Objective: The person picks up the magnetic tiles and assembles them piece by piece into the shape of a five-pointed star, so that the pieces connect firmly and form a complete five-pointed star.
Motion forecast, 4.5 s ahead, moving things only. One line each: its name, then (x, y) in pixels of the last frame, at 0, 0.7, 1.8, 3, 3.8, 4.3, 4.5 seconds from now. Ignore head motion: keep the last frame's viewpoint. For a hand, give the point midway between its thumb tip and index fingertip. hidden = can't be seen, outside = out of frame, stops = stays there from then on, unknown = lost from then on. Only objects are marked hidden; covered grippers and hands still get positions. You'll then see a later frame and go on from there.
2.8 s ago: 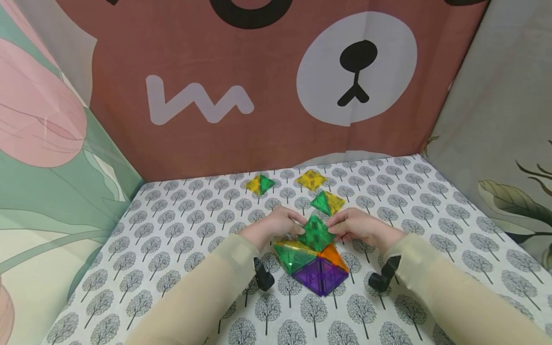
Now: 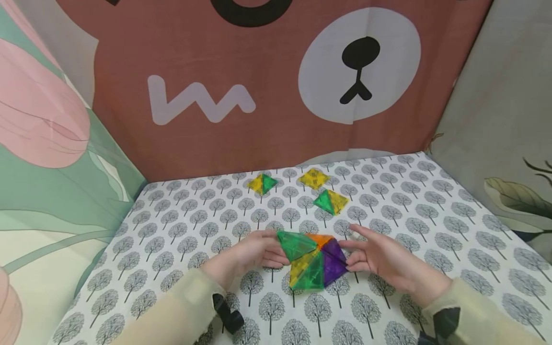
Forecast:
green and yellow magnetic tile piece: (331, 201) (331, 201) (306, 205) (303, 212) (317, 220) (319, 226) (319, 226)
left hand: (286, 241) (275, 205) (290, 195) (291, 210) (303, 218) (305, 225) (305, 227)
right hand: (357, 224) (356, 192) (330, 197) (324, 210) (337, 221) (338, 225) (337, 226)

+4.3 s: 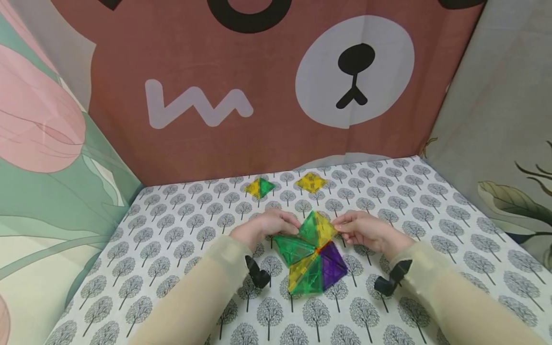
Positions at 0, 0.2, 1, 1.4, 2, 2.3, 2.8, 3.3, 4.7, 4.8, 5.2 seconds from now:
multicolored magnetic tile assembly: (316, 265) (316, 265) (316, 265) (316, 265) (314, 267) (313, 263) (308, 258) (305, 259) stops
green magnetic tile piece: (294, 250) (294, 250) (294, 250) (294, 250) (292, 253) (290, 253) (290, 261) (293, 269) stops
green and yellow magnetic tile piece: (317, 229) (317, 229) (315, 233) (314, 233) (313, 233) (308, 231) (292, 234) (280, 245) stops
yellow and green magnetic tile piece: (260, 188) (260, 188) (260, 188) (260, 188) (260, 188) (260, 188) (260, 188) (260, 188) (260, 188) (261, 187) (266, 200)
left hand: (303, 229) (303, 230) (305, 233) (304, 233) (303, 233) (298, 233) (282, 241) (271, 257) (246, 184) (246, 184) (254, 200)
right hand: (336, 229) (335, 229) (331, 234) (340, 239) (361, 265) (361, 256) (349, 227) (330, 214) (279, 172) (279, 171) (285, 182)

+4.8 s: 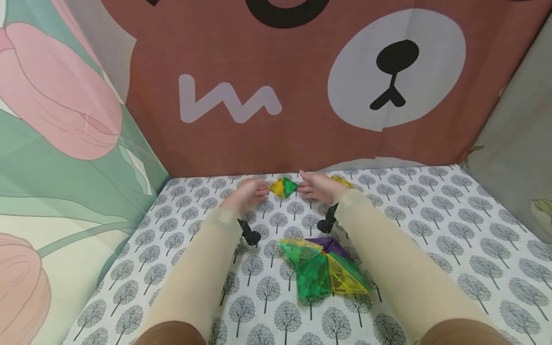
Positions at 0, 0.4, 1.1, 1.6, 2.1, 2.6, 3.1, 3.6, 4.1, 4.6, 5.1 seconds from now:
yellow and green magnetic tile piece: (284, 187) (289, 201) (304, 222) (309, 221) (318, 223) (318, 229) (317, 230) (317, 231) (316, 231) (316, 231) (310, 232)
left hand: (268, 183) (276, 200) (292, 220) (297, 218) (305, 225) (307, 232) (308, 232) (309, 232) (309, 233) (308, 233) (301, 235)
right hand: (303, 172) (309, 183) (325, 213) (329, 215) (337, 221) (337, 226) (335, 230) (333, 232) (347, 236) (379, 277) (380, 271)

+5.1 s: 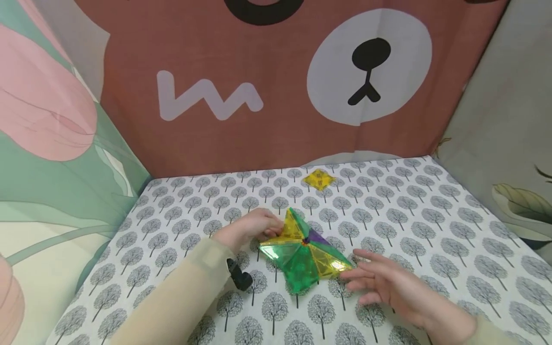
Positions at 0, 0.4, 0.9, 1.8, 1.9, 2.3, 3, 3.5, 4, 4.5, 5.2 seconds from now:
green magnetic tile piece: (301, 270) (314, 270) (323, 268) stops
green and yellow magnetic tile piece: (279, 251) (284, 259) (291, 267) stops
yellow and green magnetic tile piece: (295, 225) (285, 233) (283, 242) stops
yellow magnetic tile piece: (319, 179) (319, 179) (319, 179) (319, 179) (319, 179) (318, 178) (301, 202) (295, 208) (295, 209) (294, 213) (299, 210)
left hand: (287, 228) (274, 237) (270, 249) (259, 216) (261, 216) (260, 215) (264, 207) (272, 200) (274, 203) (280, 210) (286, 209)
right hand: (361, 257) (358, 246) (358, 240) (347, 193) (343, 186) (330, 177) (316, 207) (314, 206) (320, 199) (317, 204) (317, 205)

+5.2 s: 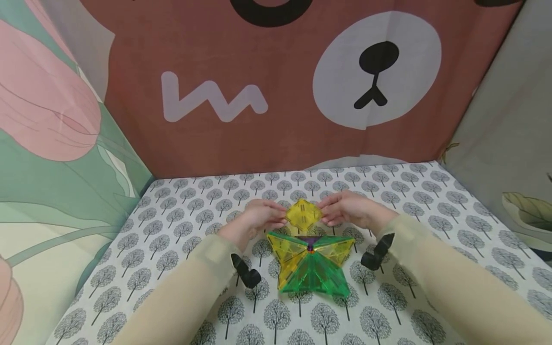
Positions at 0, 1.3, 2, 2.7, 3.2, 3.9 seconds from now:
yellow magnetic tile piece: (303, 215) (307, 227) stops
left hand: (289, 213) (295, 226) (295, 230) (281, 225) (262, 248) unknown
right hand: (322, 210) (326, 226) (322, 232) (334, 226) (357, 250) unknown

